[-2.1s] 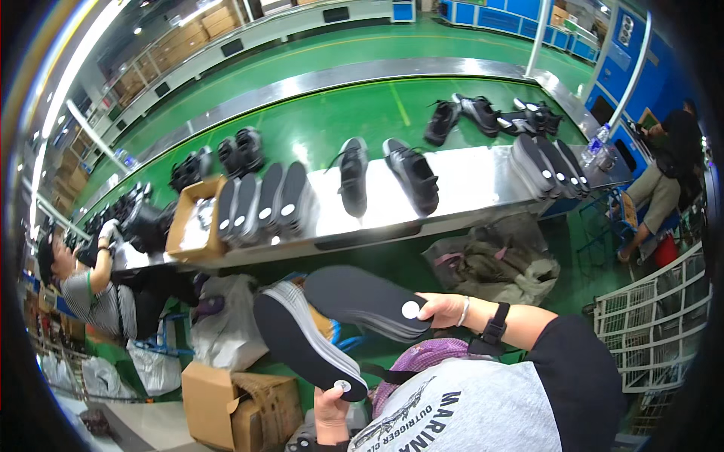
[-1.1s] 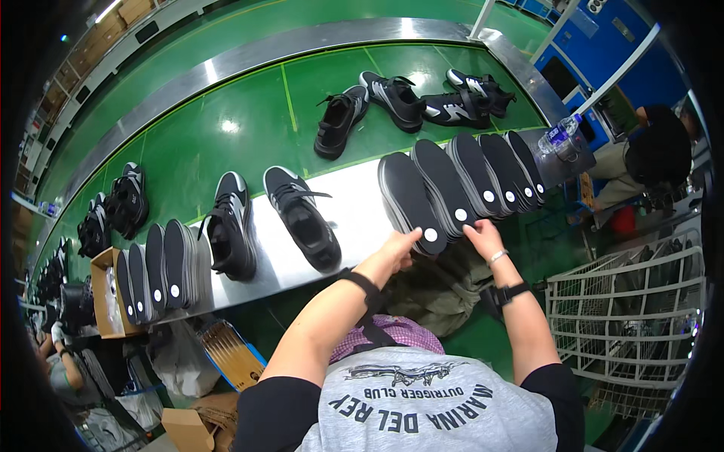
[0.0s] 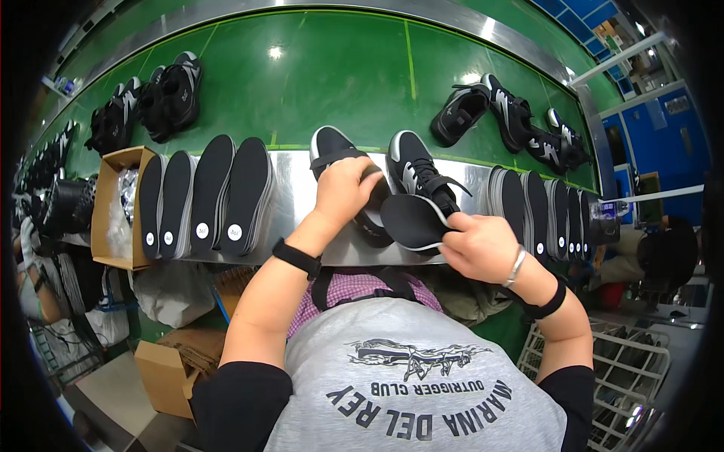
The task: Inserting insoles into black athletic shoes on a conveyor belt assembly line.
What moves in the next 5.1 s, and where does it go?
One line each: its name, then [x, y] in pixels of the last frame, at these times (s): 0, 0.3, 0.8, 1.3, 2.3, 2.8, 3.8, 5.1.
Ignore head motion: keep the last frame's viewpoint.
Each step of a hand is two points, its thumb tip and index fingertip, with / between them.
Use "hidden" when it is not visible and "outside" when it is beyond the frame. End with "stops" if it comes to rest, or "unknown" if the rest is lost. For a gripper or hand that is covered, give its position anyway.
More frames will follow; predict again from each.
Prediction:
black athletic shoe: [348, 181] [361, 188] [361, 192] [367, 196] [367, 200] [338, 191] [339, 187] [328, 173]
black athletic shoe: [422, 181] [422, 181] [422, 181] [422, 181] [422, 181] [422, 181] [422, 181] [396, 195]
black insole: [416, 223] [388, 210] [380, 217] hidden hidden hidden [350, 215] [330, 205]
small clear plastic tag: hidden hidden hidden hidden [380, 193] [403, 194] hidden hidden
left hand: [377, 176]/[372, 166] [371, 162]/[371, 169] [367, 167]/[365, 170] [371, 169]/[372, 169] [374, 173]/[374, 178] [355, 157]/[345, 142] [360, 240]/[354, 225] [413, 176]/[408, 174]
right hand: [452, 249]/[457, 247] [416, 219]/[417, 215] [385, 238]/[400, 217] [387, 224]/[388, 223] [381, 199]/[378, 204] [412, 208]/[412, 214] [448, 217]/[454, 197] [462, 229]/[463, 234]

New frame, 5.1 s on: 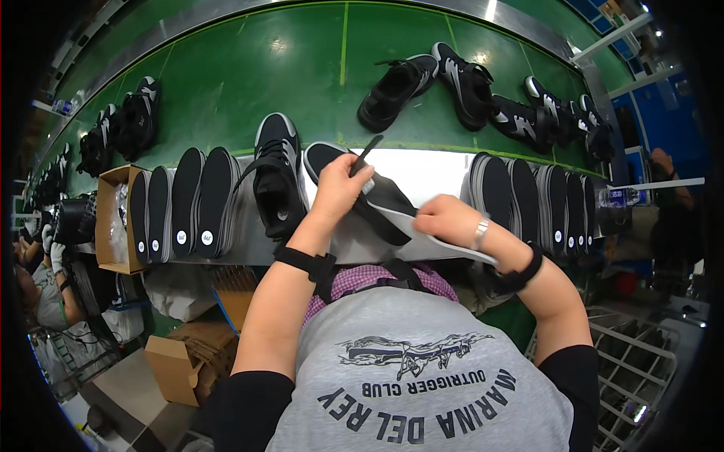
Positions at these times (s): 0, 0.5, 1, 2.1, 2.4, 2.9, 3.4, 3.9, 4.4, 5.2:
black athletic shoe: [277, 175] [277, 175] [277, 175] [269, 166] [258, 151] [224, 66] stops
black athletic shoe: [356, 190] [358, 189] [365, 191] [328, 176] [314, 174] [264, 69] stops
black athletic shoe: [397, 93] [397, 93] [397, 93] [397, 93] [397, 93] [397, 93] [378, 133] [375, 171] [376, 172] [373, 178]
black athletic shoe: [465, 85] [465, 85] [465, 85] [465, 85] [465, 85] [457, 76] [435, 142] [430, 161] stops
black insole: [421, 226] [404, 210] hidden hidden hidden hidden hidden hidden hidden hidden
black insole: hidden hidden hidden hidden hidden hidden hidden [500, 199] [506, 199] [389, 201]
left hand: [370, 170]/[366, 168] [373, 165]/[369, 168] [374, 165]/[371, 167] [332, 215]/[289, 177] [285, 187]/[280, 154] [345, 110]/[342, 85] [379, 199]/[374, 185] [368, 194]/[369, 162] [382, 185]/[388, 172] [383, 160]/[384, 160]
right hand: [417, 226]/[423, 230] [433, 241]/[435, 223] [398, 220]/[399, 217] [350, 241]/[352, 236] [359, 192]/[354, 176] [469, 120]/[473, 106] [439, 209]/[443, 202] [486, 225]/[503, 216] [505, 219]/[519, 212] [394, 216]/[402, 208]

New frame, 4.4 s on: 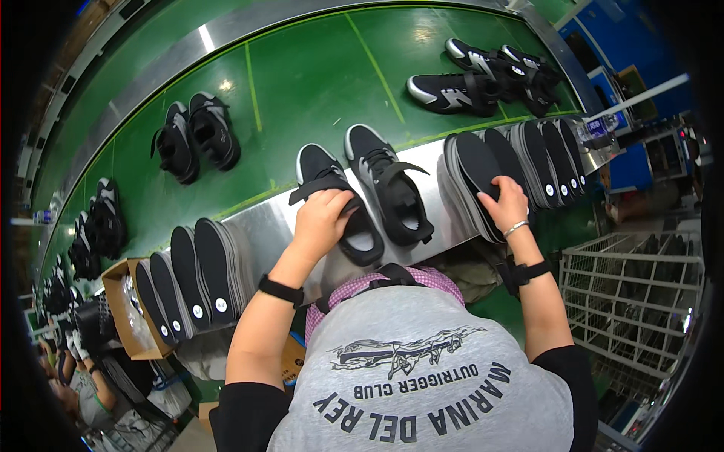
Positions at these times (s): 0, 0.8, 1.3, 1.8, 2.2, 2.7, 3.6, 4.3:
black athletic shoe: [338, 203] [342, 205] [346, 206] [344, 208] [346, 210] [332, 213] [303, 215] [303, 215]
black athletic shoe: [388, 185] [388, 185] [388, 185] [388, 185] [388, 185] [388, 185] [367, 183] [334, 212]
black insole: [478, 175] [364, 220] [369, 224] [373, 227] [377, 229] [356, 233] [322, 241] [322, 241]
left hand: [350, 211]/[351, 197] [344, 185]/[346, 184] [350, 185]/[350, 182] [350, 185]/[350, 182] [349, 185]/[349, 181] [328, 188]/[329, 186] [106, 297]/[103, 299] outside/[513, 385]
right hand: [483, 195]/[496, 183] [372, 235]/[378, 223] [379, 233]/[377, 227] [387, 234]/[383, 229] [390, 261]/[391, 235] [366, 209]/[366, 214] [428, 206]/[429, 190] [474, 194]/[474, 179]

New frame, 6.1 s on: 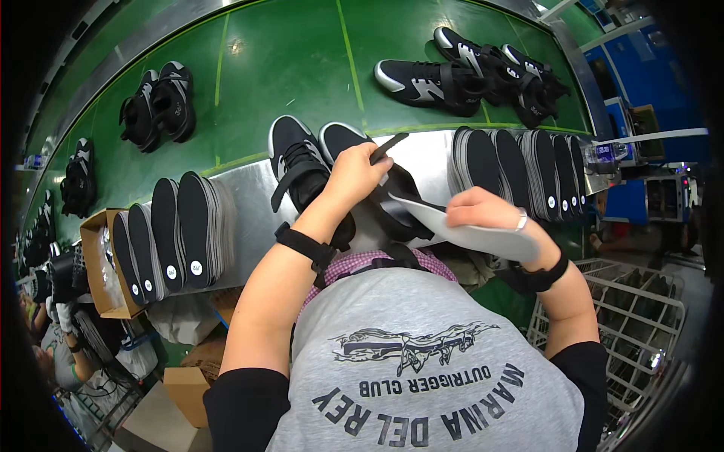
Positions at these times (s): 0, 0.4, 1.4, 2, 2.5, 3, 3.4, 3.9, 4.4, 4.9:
black athletic shoe: [303, 179] [303, 179] [303, 179] [323, 160] [244, 93] [214, 70] stops
black athletic shoe: [373, 181] [371, 173] [377, 175] [377, 170] [296, 117] [249, 69] stops
black athletic shoe: [428, 87] [428, 87] [428, 87] [428, 87] [428, 87] [450, 70] [461, 45] [423, 94] [370, 166] [621, 231]
black athletic shoe: [469, 59] [469, 59] [469, 59] [469, 59] [469, 59] [469, 53] [475, 57] [421, 160] [431, 164] [434, 159]
black insole: [458, 229] [394, 189] hidden hidden hidden hidden hidden hidden hidden hidden
left hand: [384, 161]/[376, 156] [388, 154]/[381, 157] [397, 154]/[389, 149] [389, 191]/[361, 152] [275, 121]/[268, 87] [322, 202]/[288, 166] [328, 189]/[305, 158] [347, 200]/[335, 178] [501, 241]/[491, 214] [562, 214]/[555, 198]
right hand: [451, 222]/[451, 232] [403, 215]/[407, 195] [414, 207]/[412, 203] [405, 239]/[405, 232] [428, 130]/[423, 118] [452, 89]/[452, 83] [440, 72]/[440, 66] [369, 211]/[382, 204] [373, 220]/[384, 204] [383, 216]/[384, 197]

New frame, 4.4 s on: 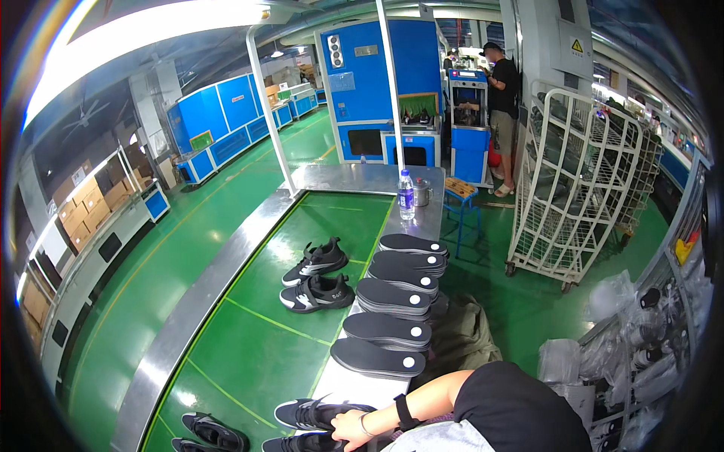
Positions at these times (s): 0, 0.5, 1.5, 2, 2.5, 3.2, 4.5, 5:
black athletic shoe: [300, 445] [293, 441] outside outside stops
black athletic shoe: [319, 415] [319, 411] [323, 427] [329, 426] [327, 430] [332, 428] [325, 442] [328, 441]
left hand: [322, 451]/[319, 439] [311, 428]/[314, 416] outside outside/[299, 451] [320, 430]/[303, 428] [314, 424]/[315, 423] outside [335, 446]/[301, 434]
right hand: outside/[345, 440] [350, 446]/[339, 438] [354, 433]/[354, 422] [352, 428]/[332, 418] [329, 424]/[318, 421] [330, 419]/[322, 420] [351, 416]/[346, 409] [389, 336]/[388, 320]

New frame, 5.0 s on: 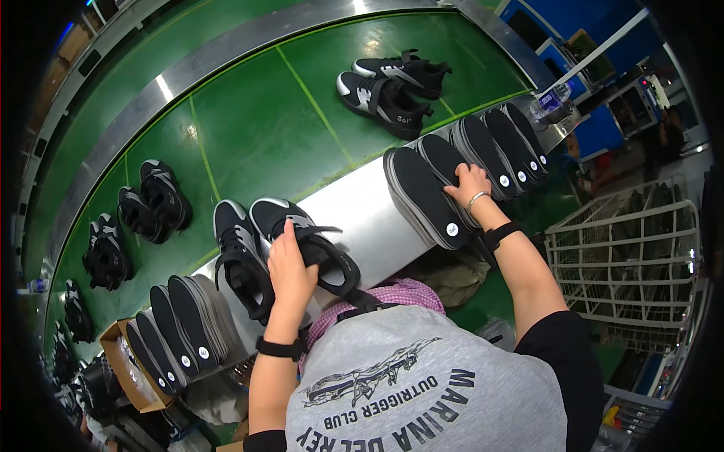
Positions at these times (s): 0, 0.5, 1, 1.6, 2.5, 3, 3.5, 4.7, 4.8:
black athletic shoe: [242, 260] [242, 260] [242, 260] [242, 260] [242, 260] [242, 260] [244, 268] [263, 264] [264, 246]
black athletic shoe: [308, 246] [312, 241] [297, 237] [309, 236] [311, 235] [316, 241] [304, 226] [328, 199] [328, 199]
black insole: hidden hidden hidden hidden hidden hidden hidden [350, 190] [327, 238]
left hand: [313, 259]/[290, 223] [315, 230]/[296, 226] [294, 226]/[289, 222] [307, 226]/[289, 215] [312, 220]/[296, 212] [312, 229]/[305, 224] [264, 287]/[248, 273] [261, 257]/[254, 249] [269, 239]/[261, 233]
right hand: [447, 188]/[459, 174] [446, 174]/[450, 179] [328, 260]/[326, 251] [350, 264]/[341, 242] [352, 241]/[352, 232] [363, 278]/[345, 260] [344, 257]/[346, 251] [378, 220]/[381, 213] [362, 256]/[368, 249]

